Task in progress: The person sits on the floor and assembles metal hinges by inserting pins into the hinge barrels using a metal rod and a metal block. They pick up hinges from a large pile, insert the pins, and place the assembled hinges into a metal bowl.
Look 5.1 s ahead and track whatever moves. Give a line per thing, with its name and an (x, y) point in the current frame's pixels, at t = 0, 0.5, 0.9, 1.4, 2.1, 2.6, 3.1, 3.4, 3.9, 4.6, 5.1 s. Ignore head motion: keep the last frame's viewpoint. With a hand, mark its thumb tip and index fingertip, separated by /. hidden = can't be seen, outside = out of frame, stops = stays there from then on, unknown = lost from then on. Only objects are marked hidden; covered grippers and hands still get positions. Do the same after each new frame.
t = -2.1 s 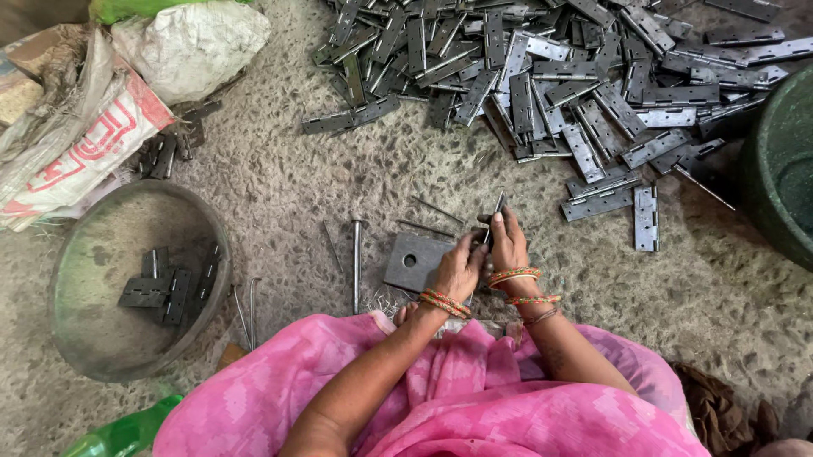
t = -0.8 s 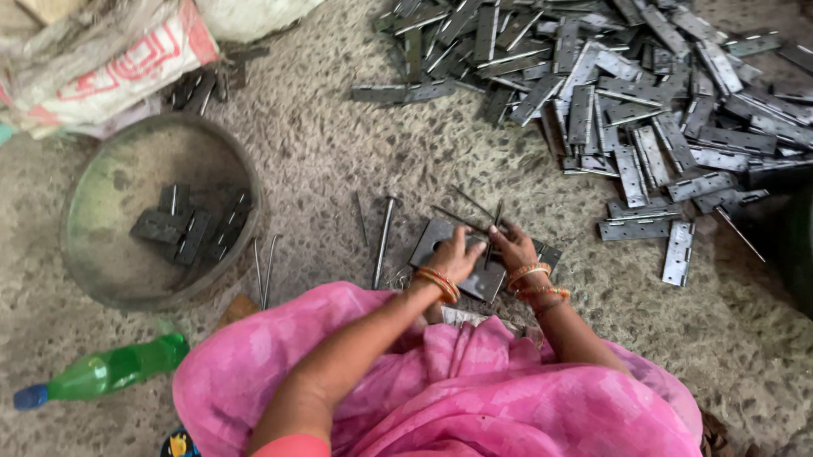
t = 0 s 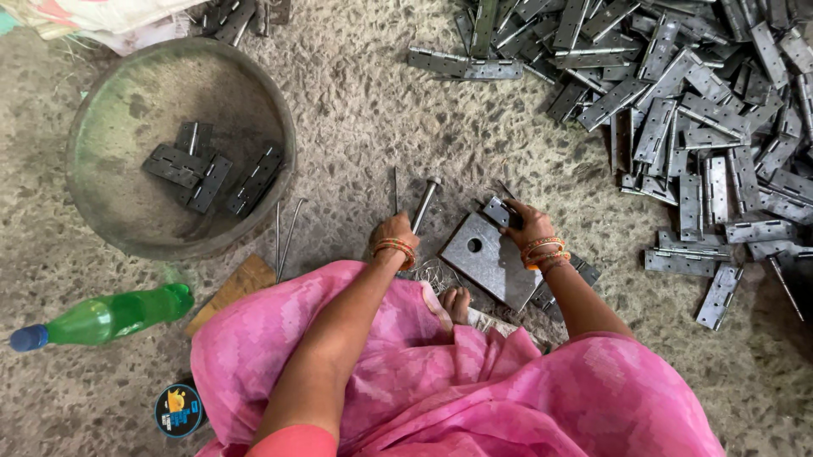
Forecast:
thick metal rod with head: (420, 215) (416, 211) (506, 131) (467, 195) (456, 206) (436, 216) (437, 219) (435, 215) (446, 208) (458, 248) (408, 220)
dark steel hinge: (500, 213) (498, 216) (500, 220) (495, 225) (488, 235) (490, 234) (484, 228) (480, 225) (489, 245) (488, 264) (506, 273)
left hand: (408, 236)/(400, 224) (420, 222)/(414, 220) (464, 181)/(460, 162) (466, 206)/(467, 196) (444, 219)/(446, 206) (436, 220)/(427, 207) (438, 222)/(427, 210) (436, 219)/(427, 208) (445, 216)/(439, 207) (443, 244)/(429, 245) (405, 223)/(393, 227)
right hand: (498, 229)/(504, 197) (503, 220)/(506, 201) (504, 221)/(508, 209) (501, 221)/(502, 210) (489, 250)/(502, 225) (494, 243)/(501, 221) (495, 240)/(509, 215) (489, 243)/(502, 217) (507, 256)/(518, 252) (492, 269)/(519, 252) (498, 269)/(524, 258)

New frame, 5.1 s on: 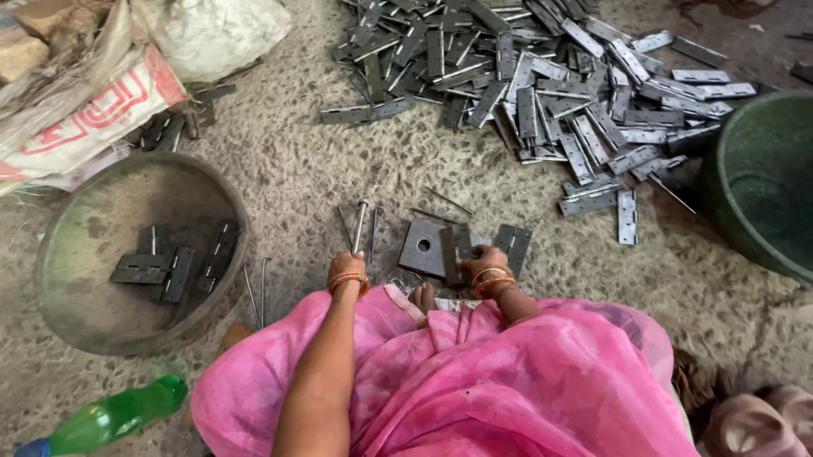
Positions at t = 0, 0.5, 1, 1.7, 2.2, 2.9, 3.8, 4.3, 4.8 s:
thick metal rod with head: (358, 235) (361, 238) (379, 228) stops
dark steel hinge: (456, 254) (513, 244) stops
steel hinge with holes: hidden hidden (457, 108) (455, 116) (415, 135) (464, 224) (495, 220) (446, 209) (439, 175)
left hand: (364, 249)/(356, 258) (363, 252)/(355, 254) (444, 175)/(438, 170) (464, 148)/(459, 151) (414, 183)/(412, 178) (458, 253)/(451, 240) (488, 231)/(482, 226) (438, 223)/(429, 211) (434, 219)/(427, 210)
right hand: (454, 259)/(474, 244) (519, 252)/(535, 249) (543, 206)/(541, 199) (517, 210)/(517, 205) (487, 226)/(489, 222) (473, 233)/(473, 235) (497, 210)/(497, 211) (508, 204)/(494, 209) (498, 212)/(489, 216)

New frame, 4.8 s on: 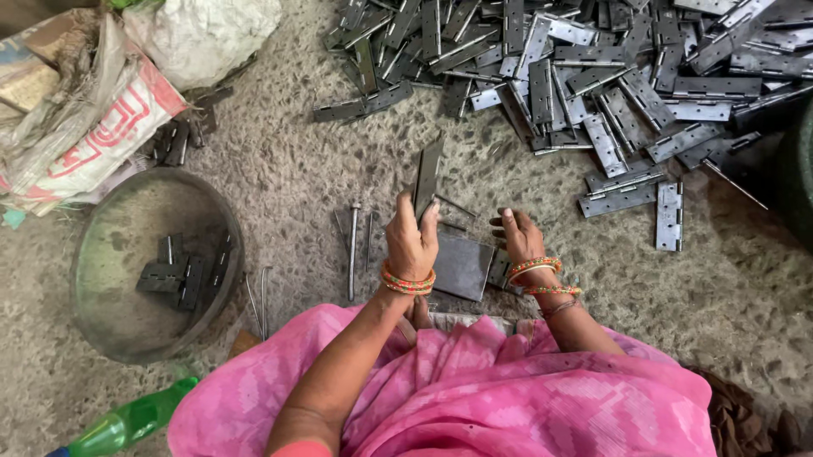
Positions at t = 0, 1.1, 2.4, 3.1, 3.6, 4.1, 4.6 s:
thick metal rod with head: (353, 251) (353, 251) (361, 239) (403, 135) (413, 229) (425, 186) (394, 220)
steel hinge with holes: (428, 178) (506, 217) (456, 220) (451, 228) (447, 231) stops
left hand: (429, 225)/(422, 214) (497, 245)/(484, 213) (359, 263)/(352, 258) (394, 201)/(391, 193) (412, 237)/(414, 229) (408, 218)/(401, 197) (401, 236)/(397, 229)
right hand: (508, 211)/(501, 212) (516, 214)/(503, 222) (468, 224)/(467, 206) (464, 229)/(471, 217) stops

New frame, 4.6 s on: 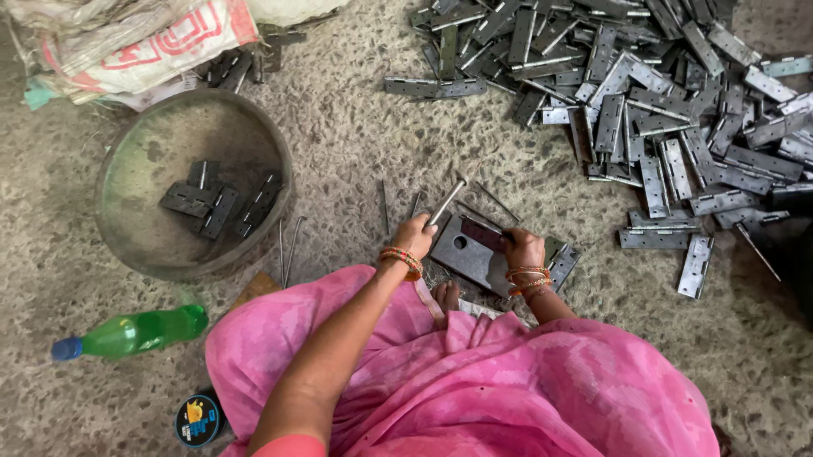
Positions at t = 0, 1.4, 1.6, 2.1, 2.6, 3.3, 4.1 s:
thick metal rod with head: (443, 207) (472, 187) (471, 211) (475, 258) (496, 242) (440, 237) (448, 233)
steel hinge with holes: (484, 234) (487, 235) (499, 244) (513, 265) (515, 261) (515, 243) (515, 249)
left hand: (441, 225)/(436, 217) (457, 226)/(449, 223) (459, 225)/(448, 221) (467, 259)/(458, 256) (468, 255)/(461, 246) (439, 248)/(428, 249) (445, 242)/(430, 249)
right hand: (502, 235)/(503, 226) (487, 256)/(507, 231) (504, 263)/(523, 239) (518, 276)/(537, 272) (519, 278)/(540, 281) (525, 248)/(529, 240) (513, 231)/(522, 230)

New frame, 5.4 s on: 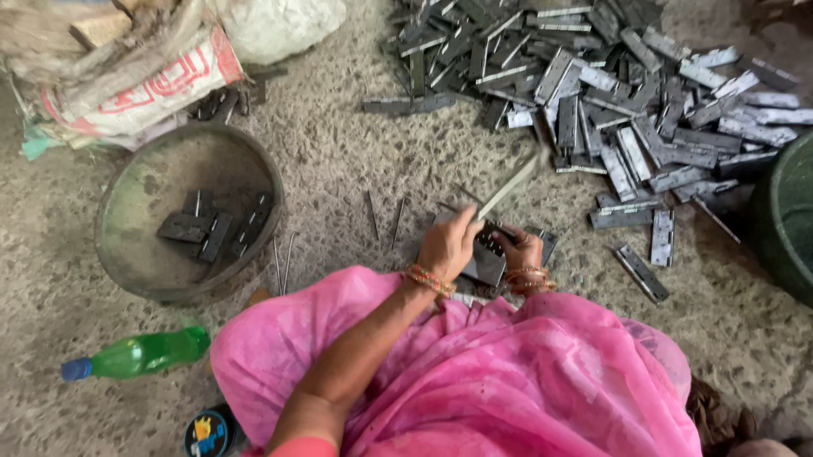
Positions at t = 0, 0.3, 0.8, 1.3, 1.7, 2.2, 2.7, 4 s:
thick metal rod with head: (503, 192) (505, 162) (511, 128) (490, 230) (481, 128) (467, 197) (463, 229) (396, 218)
steel hinge with holes: (493, 239) (497, 238) (493, 237) (496, 242) (494, 238) (493, 238) (494, 243) (210, 219)
left hand: (484, 227)/(482, 209) (467, 222)/(461, 194) (472, 217)/(467, 195) (476, 239)/(473, 221) (452, 223)/(443, 198) (456, 233)/(451, 213) (446, 247)/(444, 234) (371, 189)/(379, 200)
right hand: (493, 233)/(498, 222) (492, 233)/(496, 221) (494, 234)/(496, 221) (493, 236)/(494, 225) (495, 235)/(498, 223) (494, 235)/(498, 222) (494, 236)/(498, 224) (535, 239)/(559, 250)

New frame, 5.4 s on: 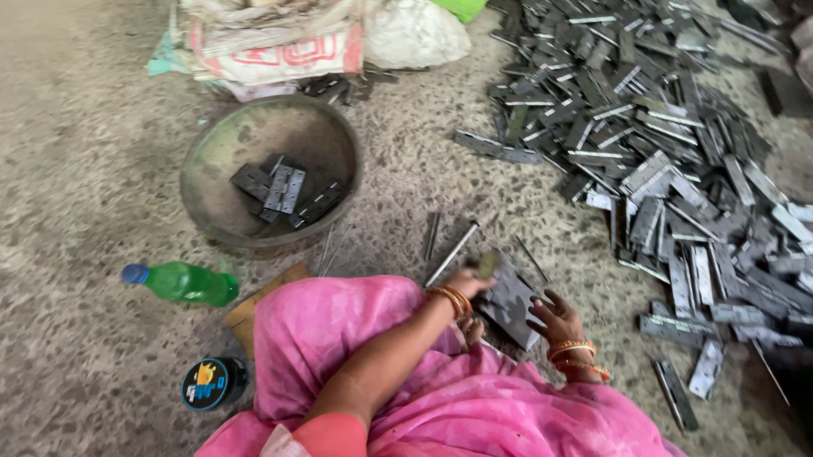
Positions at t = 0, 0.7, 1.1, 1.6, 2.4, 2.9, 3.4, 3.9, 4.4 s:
thick metal rod with head: (451, 255) (451, 255) (464, 244) (460, 255) stops
bent wire hook: (330, 250) (330, 250) (330, 250) (345, 242) (636, 343) (613, 309) (584, 245) (605, 178) (546, 212)
left hand: (489, 271)/(482, 270) (413, 214)/(418, 221) (457, 250)/(451, 243) (360, 250)/(341, 247) (615, 355)/(648, 307) (500, 316)/(533, 299) (527, 266)/(540, 234) (552, 199)/(552, 192) (476, 239)/(496, 220)
right hand: (540, 301)/(541, 290) (613, 322)/(610, 313) (628, 316)/(627, 306) (595, 316)/(595, 306) (565, 309)/(563, 299) (589, 294)/(560, 289) (574, 287)/(565, 278) (581, 288)/(569, 279) (592, 288)/(579, 281)

